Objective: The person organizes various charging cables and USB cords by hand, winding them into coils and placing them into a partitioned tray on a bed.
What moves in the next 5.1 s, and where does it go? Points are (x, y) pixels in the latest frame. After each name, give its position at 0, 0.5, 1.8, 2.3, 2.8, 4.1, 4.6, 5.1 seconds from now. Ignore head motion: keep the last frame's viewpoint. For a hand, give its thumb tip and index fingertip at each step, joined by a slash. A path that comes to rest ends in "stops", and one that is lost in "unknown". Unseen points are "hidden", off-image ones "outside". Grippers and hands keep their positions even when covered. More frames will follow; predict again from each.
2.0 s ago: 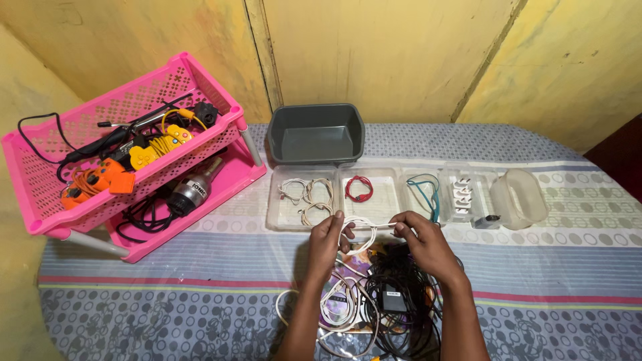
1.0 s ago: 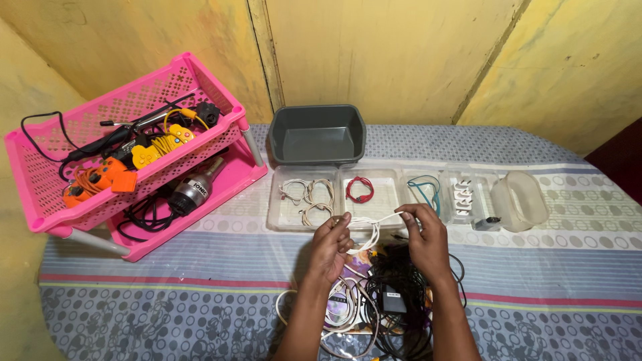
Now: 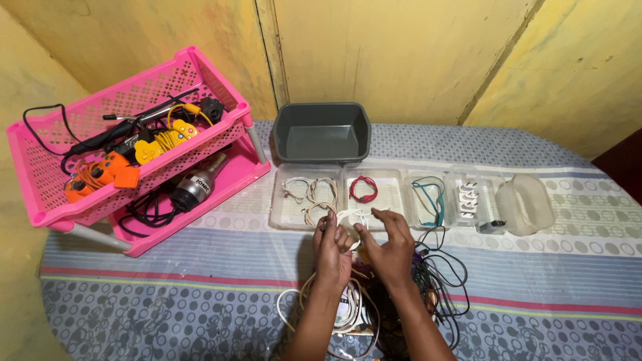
thin white charging cable: (353, 225) (355, 229) (359, 228) (363, 229) (343, 223) (283, 205) (290, 214) (290, 214)
thick white USB cable: (342, 304) (342, 304) (342, 304) (342, 304) (342, 304) (342, 304) (328, 296) (340, 276)
left hand: (331, 215)/(334, 222) (342, 210)/(341, 219) (342, 209)/(344, 215) (342, 209)/(345, 213) (330, 204)/(334, 208) (287, 217)/(285, 216) (325, 267)/(321, 253) (345, 242)/(346, 238)
right hand: (359, 227)/(373, 211) (363, 229)/(368, 223) (370, 224)/(374, 221) (364, 226)/(358, 220) (358, 226)/(354, 218) (300, 200)/(298, 192) (337, 266)/(337, 258) (362, 236)/(362, 230)

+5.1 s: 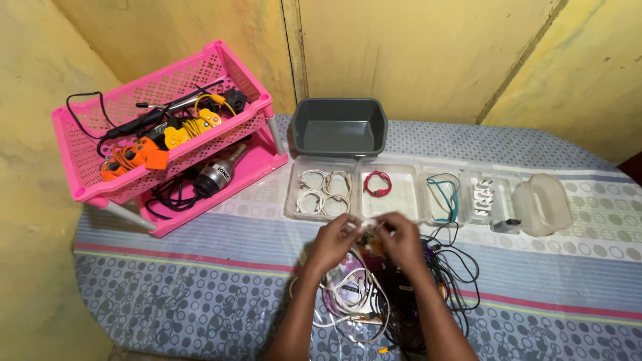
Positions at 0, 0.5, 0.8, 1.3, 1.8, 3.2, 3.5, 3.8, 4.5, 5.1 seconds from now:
thick white USB cable: (351, 266) (397, 226) (399, 227) (391, 237) (369, 194) (374, 214) (362, 193) (362, 192) (403, 210) (401, 216)
left hand: (358, 231)/(359, 227) (393, 230)/(399, 236) (403, 225)/(379, 227) (382, 217)/(396, 228) (326, 184)/(338, 189) (335, 187)/(335, 201) (329, 171)/(335, 181) (330, 173)/(335, 182) (351, 195)/(356, 204) (363, 200)/(368, 208)
right hand: (375, 227)/(375, 221) (425, 192)/(420, 174) (422, 204)/(411, 189) (399, 208)/(392, 198) (408, 211)/(404, 202) (421, 211)/(421, 207) (365, 264)/(367, 255) (344, 286)/(356, 280) (419, 204)/(415, 206) (411, 208)/(404, 212)

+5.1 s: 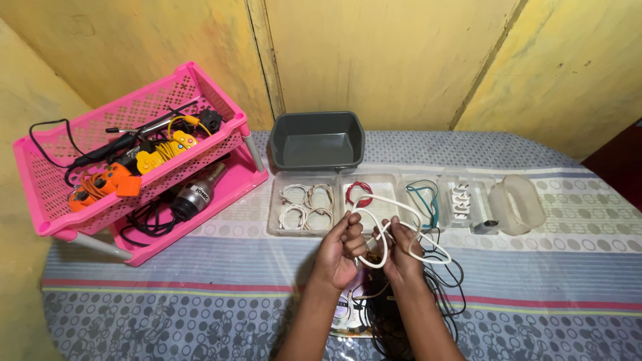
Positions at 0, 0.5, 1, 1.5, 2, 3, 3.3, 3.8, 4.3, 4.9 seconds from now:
thick white USB cable: (386, 229) (365, 215) (328, 207) (362, 225) (363, 226) (371, 236) (374, 236) (349, 218) (332, 204) (364, 221)
left hand: (346, 215)/(351, 222) (329, 201)/(339, 209) (275, 197)/(283, 202) (324, 204)/(327, 224) (325, 205)/(325, 226) (342, 222)/(357, 228) (348, 221)/(364, 231) (306, 204)/(311, 218) (288, 203)/(294, 214) (336, 220)/(346, 232)
right hand: (394, 220)/(388, 225) (367, 240)/(359, 234) (469, 234)/(466, 242) (421, 233)/(438, 216) (398, 232)/(395, 229) (392, 239)/(391, 228) (405, 223)/(402, 220) (423, 224)/(425, 222) (427, 219)/(421, 218) (391, 227)/(381, 231)

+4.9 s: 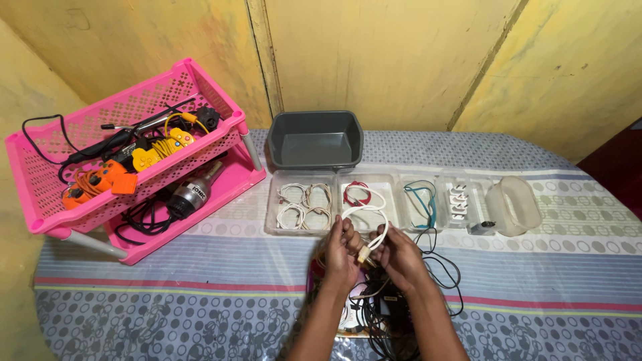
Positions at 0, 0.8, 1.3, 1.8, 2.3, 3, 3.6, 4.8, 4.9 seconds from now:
thick white USB cable: (364, 221) (337, 214) (316, 213) (346, 219) (353, 217) (360, 223) (367, 221) (364, 236) (362, 235)
left hand: (336, 219)/(346, 232) (301, 212)/(315, 220) (258, 212)/(273, 218) (304, 212)/(317, 225) (321, 213)/(334, 218) (332, 219)/(341, 238) (343, 225)/(352, 242) (347, 215)/(354, 216) (342, 213)/(350, 215)
right hand: (391, 226)/(381, 230) (395, 246)/(385, 241) (464, 239)/(462, 235) (434, 244)/(436, 238) (371, 251)/(376, 236) (375, 228)/(370, 233) (375, 226)/(379, 225) (381, 226)/(390, 211) (385, 225)/(388, 216)

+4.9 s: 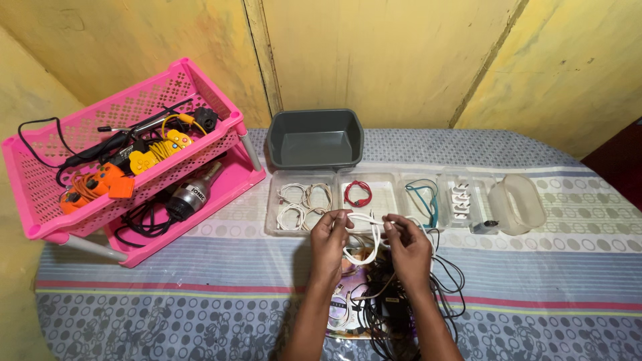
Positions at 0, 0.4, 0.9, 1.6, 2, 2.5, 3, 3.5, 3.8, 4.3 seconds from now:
thick white USB cable: (362, 236) (357, 231) (369, 249) (376, 234) (376, 235) (359, 225) (327, 216) (351, 229) (364, 243) (357, 232)
left hand: (343, 213)/(350, 215) (329, 209)/(338, 211) (341, 220)/(348, 222) (342, 216)/(347, 219) (347, 217)/(355, 218) (327, 209)/(335, 207) (281, 204)/(291, 203) (322, 216)/(327, 215) (357, 235)/(351, 234) (347, 225)/(340, 216)
right hand: (385, 225)/(389, 216) (414, 232)/(419, 228) (470, 207)/(466, 197) (420, 214)/(404, 221) (394, 222)/(381, 234) (359, 265)/(355, 245) (429, 246)/(424, 243) (459, 213)/(454, 209) (468, 210)/(463, 206) (469, 215)/(463, 211)

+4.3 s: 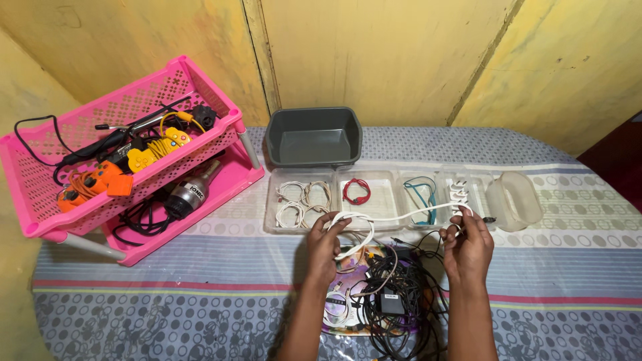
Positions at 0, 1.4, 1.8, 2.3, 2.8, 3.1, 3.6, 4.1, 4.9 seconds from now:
thick white USB cable: (356, 231) (369, 228) (371, 219) (364, 226) (349, 228) (337, 220) (359, 217) (365, 215) (378, 217)
left hand: (346, 223)/(339, 214) (349, 221)/(347, 215) (348, 221)/(352, 211) (360, 217)/(363, 218) (329, 207)/(337, 207) (309, 206)/(316, 207) (329, 210)/(344, 206) (344, 214)/(358, 204) (351, 218)/(352, 215)
right hand: (468, 213)/(462, 209) (389, 226)/(384, 222) (381, 238)/(388, 213) (385, 238)/(388, 235) (405, 277)/(398, 275) (444, 240)/(442, 250) (440, 222)/(433, 222) (377, 223)/(386, 215) (401, 218)/(401, 215)

